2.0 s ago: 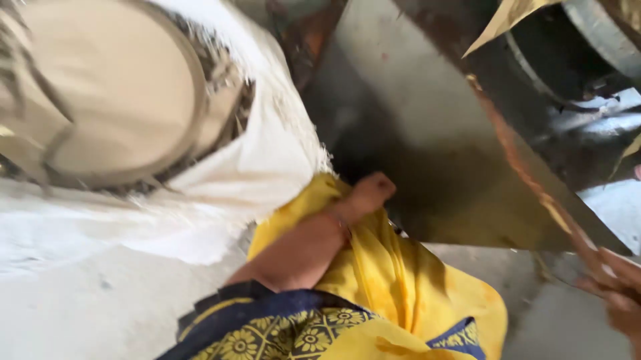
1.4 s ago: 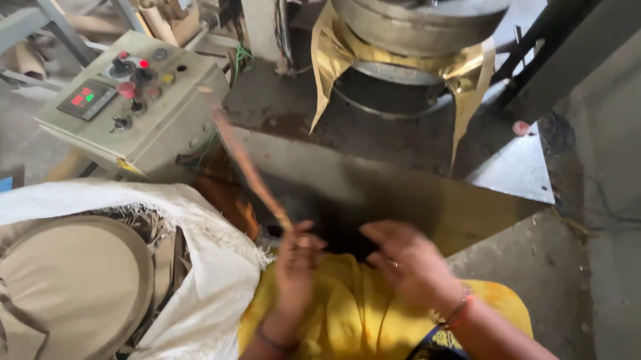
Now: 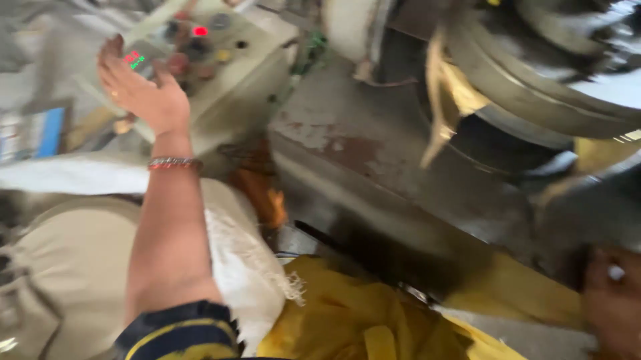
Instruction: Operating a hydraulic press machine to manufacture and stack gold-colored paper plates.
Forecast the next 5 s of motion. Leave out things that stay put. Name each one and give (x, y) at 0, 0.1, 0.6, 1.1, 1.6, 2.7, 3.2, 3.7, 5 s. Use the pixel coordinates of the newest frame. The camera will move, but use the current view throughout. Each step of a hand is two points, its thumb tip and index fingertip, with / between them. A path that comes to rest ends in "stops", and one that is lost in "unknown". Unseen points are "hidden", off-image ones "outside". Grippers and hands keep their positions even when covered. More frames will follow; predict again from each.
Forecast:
gold paper offcut: (466, 98) (466, 98) (466, 98) (494, 128) (504, 136) (61, 253) (59, 298) outside (153, 353)
left hand: (156, 67)/(112, 38) (213, 51)/(185, 20) (453, 125)/(412, 72) (416, 104)/(412, 117) (541, 180)/(527, 175) (104, 270)/(68, 249) (162, 273)/(146, 244) (100, 279)/(17, 259) (344, 357)/(356, 339)
right hand: (601, 270)/(599, 263) (584, 254)/(589, 262) (584, 243)/(586, 246) (591, 241)/(594, 246) (599, 249)/(600, 251) unknown

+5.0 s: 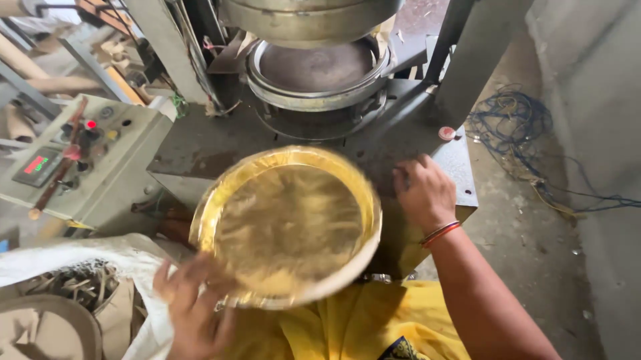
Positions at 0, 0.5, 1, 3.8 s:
gold paper plate: (287, 226) (289, 271) (290, 296) outside
right hand: (396, 171)/(399, 167) (399, 35)/(402, 20) (410, 98)/(402, 97) outside

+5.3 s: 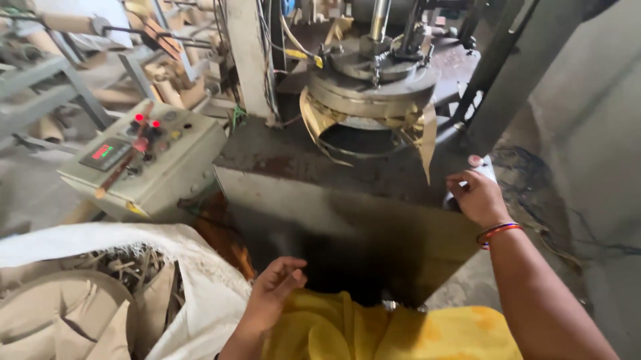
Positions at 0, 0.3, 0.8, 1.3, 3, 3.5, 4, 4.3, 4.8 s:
gold paper offcut: (386, 122) (386, 122) (374, 121) (401, 113) (40, 353) (140, 350) hidden hidden hidden
gold paper plate: hidden hidden hidden hidden hidden hidden (367, 179) (362, 185) (315, 217)
left hand: (299, 270)/(303, 262) (320, 169)/(312, 158) (316, 126)/(317, 127) (408, 129)/(405, 134) (128, 308)/(93, 300) (247, 284)/(214, 274) (358, 261)/(353, 236) (326, 229)/(330, 225) (271, 273)/(279, 265)

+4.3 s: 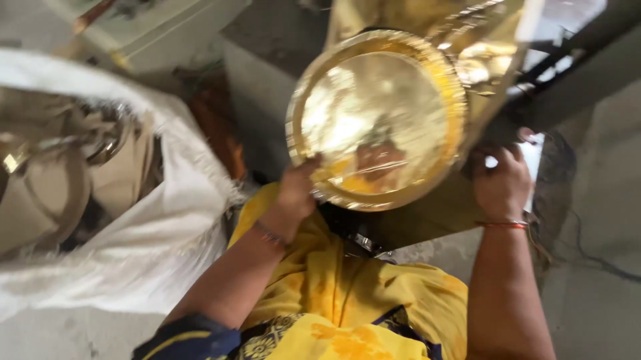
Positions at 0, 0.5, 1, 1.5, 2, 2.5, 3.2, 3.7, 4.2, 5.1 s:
gold paper plate: (377, 120) (310, 138) (363, 215) (391, 265) (388, 248) (392, 260) (419, 272) outside outside hidden
left hand: (319, 157)/(325, 153) (244, 185)/(255, 178) (325, 230)/(320, 185) (383, 262)/(383, 254) (383, 272)/(390, 266) (381, 262)/(379, 257) (384, 262)/(385, 247) unknown
right hand: (478, 156)/(481, 150) (517, 166)/(514, 159) (389, 276)/(388, 263) (400, 279)/(404, 268) (409, 269)/(409, 267) (412, 278)/(417, 270) (433, 312)/(495, 263) outside outside (494, 280)/(501, 246)

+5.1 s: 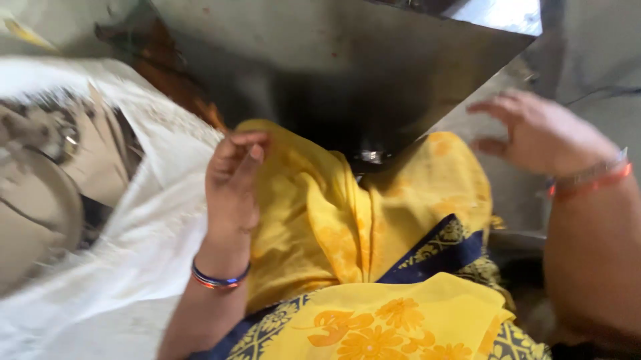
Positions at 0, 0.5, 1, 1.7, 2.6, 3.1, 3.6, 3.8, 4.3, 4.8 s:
left hand: (262, 148)/(262, 139) (258, 145)/(258, 134) outside outside (16, 146)/outside (47, 214)/outside (74, 183)/(33, 177) (55, 212)/(0, 203) (245, 147)/(185, 103) (219, 51)/(203, 17)
right hand: (476, 144)/(474, 106) (477, 18)/(483, 11) (494, 17)/(499, 11) (477, 26)/(482, 21) (473, 38)/(474, 40) unknown

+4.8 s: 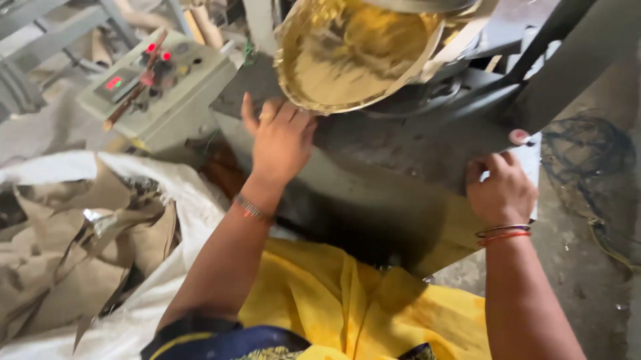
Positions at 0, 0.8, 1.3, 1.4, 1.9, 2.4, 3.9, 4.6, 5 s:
gold paper plate: (359, 48) (312, 171) (344, 287) (341, 289) (356, 263) (341, 252) (237, 203) (194, 82) (192, 84)
gold laminated paper sheet: (463, 38) (463, 38) (417, 38) (418, 42) (422, 148) (422, 148) (422, 148) (422, 148) (388, 85)
left hand: (312, 133)/(310, 112) (246, 239)/(245, 223) (301, 310)/(301, 290) (298, 305)/(298, 291) (333, 261)/(348, 224) (363, 254)/(362, 237) (164, 192)/(160, 195) (233, 90)/(227, 80) (356, 95)/(313, 54)
right hand: (475, 160)/(479, 164) (473, 161)/(477, 160) (441, 84)/(442, 82) (451, 82)/(456, 81) (389, 282)/(386, 242) (368, 257)/(366, 244) (531, 164)/(533, 154) (498, 173)/(504, 166) (482, 160)/(493, 154)

